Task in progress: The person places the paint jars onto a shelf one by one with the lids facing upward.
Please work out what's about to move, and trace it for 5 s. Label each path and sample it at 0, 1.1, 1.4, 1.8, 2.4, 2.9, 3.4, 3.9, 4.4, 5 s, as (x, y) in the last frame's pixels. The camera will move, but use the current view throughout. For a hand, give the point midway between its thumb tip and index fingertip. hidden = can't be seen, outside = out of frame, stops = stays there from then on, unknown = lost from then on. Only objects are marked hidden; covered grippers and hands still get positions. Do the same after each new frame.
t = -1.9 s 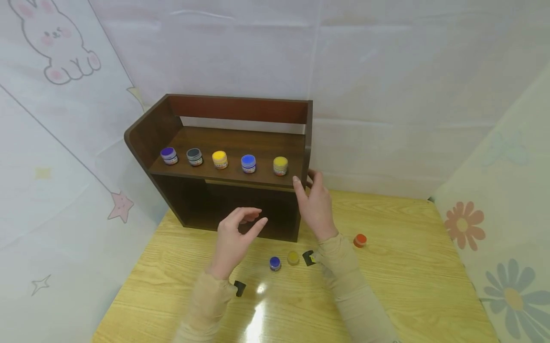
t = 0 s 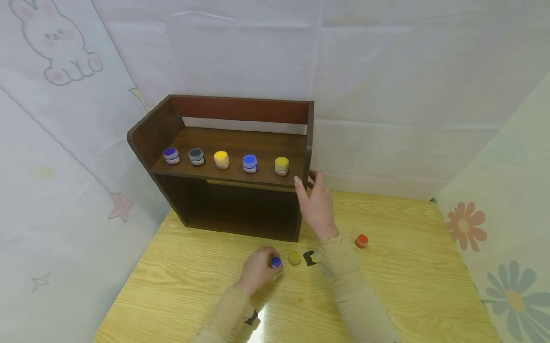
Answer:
dark blue-lidded paint jar: (276, 263) (277, 261) (277, 261) (277, 260) (269, 250) (268, 245) (246, 232) (221, 224) (205, 217) (195, 211)
left hand: (286, 265) (286, 267) (286, 267) (285, 265) (281, 253) (279, 246) (257, 231) (231, 223) (214, 215) (202, 209)

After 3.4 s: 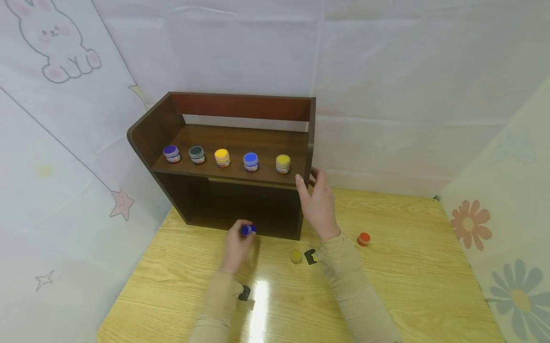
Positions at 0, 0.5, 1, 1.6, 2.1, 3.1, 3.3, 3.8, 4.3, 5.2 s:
dark blue-lidded paint jar: (247, 231) (222, 222) (206, 216) (196, 209) (198, 210) stops
left hand: (259, 229) (232, 221) (215, 213) (204, 207) (202, 210) (205, 215) (205, 215) (204, 215) (202, 215) (207, 214)

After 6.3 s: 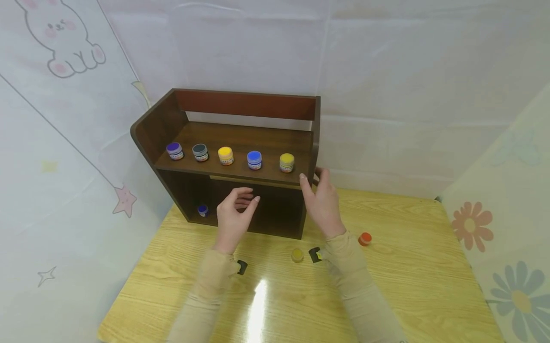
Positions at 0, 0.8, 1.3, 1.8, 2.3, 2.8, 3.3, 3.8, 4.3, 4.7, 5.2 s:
mustard yellow-lidded paint jar: (297, 255) (297, 255) (297, 255) (297, 255) (298, 255) (297, 255) (297, 254) (294, 247) (290, 242) (282, 234) (271, 229)
left hand: (261, 194) (297, 221) (307, 243) (308, 254) (306, 257) (305, 259) (305, 260) (306, 250) (300, 244) (292, 234) (281, 229)

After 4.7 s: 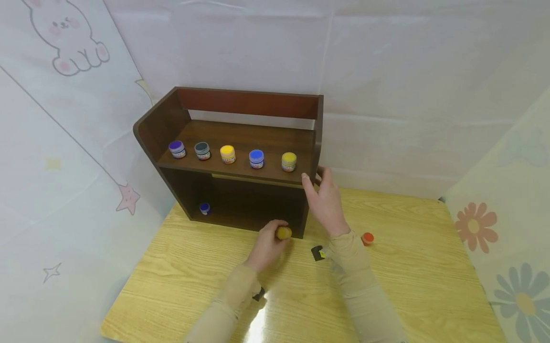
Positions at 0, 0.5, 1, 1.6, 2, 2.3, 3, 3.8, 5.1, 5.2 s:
mustard yellow-lidded paint jar: (284, 232) (273, 228) (268, 224) (257, 219) (244, 211) (238, 210) (224, 209) stops
left hand: (293, 233) (283, 228) (277, 226) (264, 219) (252, 211) (246, 209) (231, 210) (225, 210) stops

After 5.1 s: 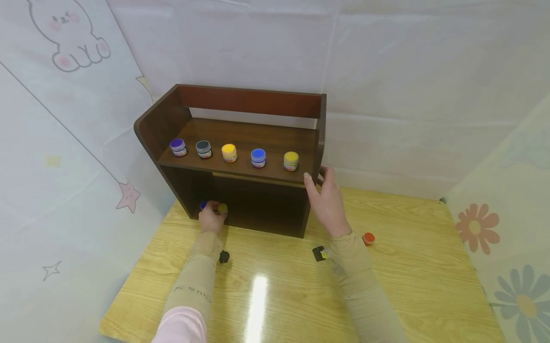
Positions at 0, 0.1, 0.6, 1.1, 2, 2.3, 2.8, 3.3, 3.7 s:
left hand: (227, 210) (227, 210) (228, 209) (228, 205) (259, 208) (289, 228) (345, 266) (355, 252) (351, 251)

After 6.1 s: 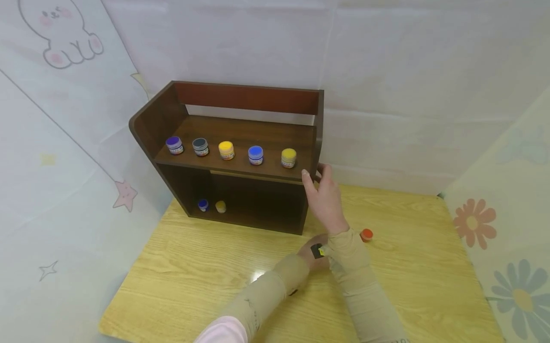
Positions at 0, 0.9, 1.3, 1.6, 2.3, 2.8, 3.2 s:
indigo-lidded paint jar: hidden hidden hidden (312, 247) (306, 247) (303, 244) (299, 244)
left hand: (349, 254) (342, 252) (334, 253) (328, 251) (319, 248) (314, 245) (313, 245)

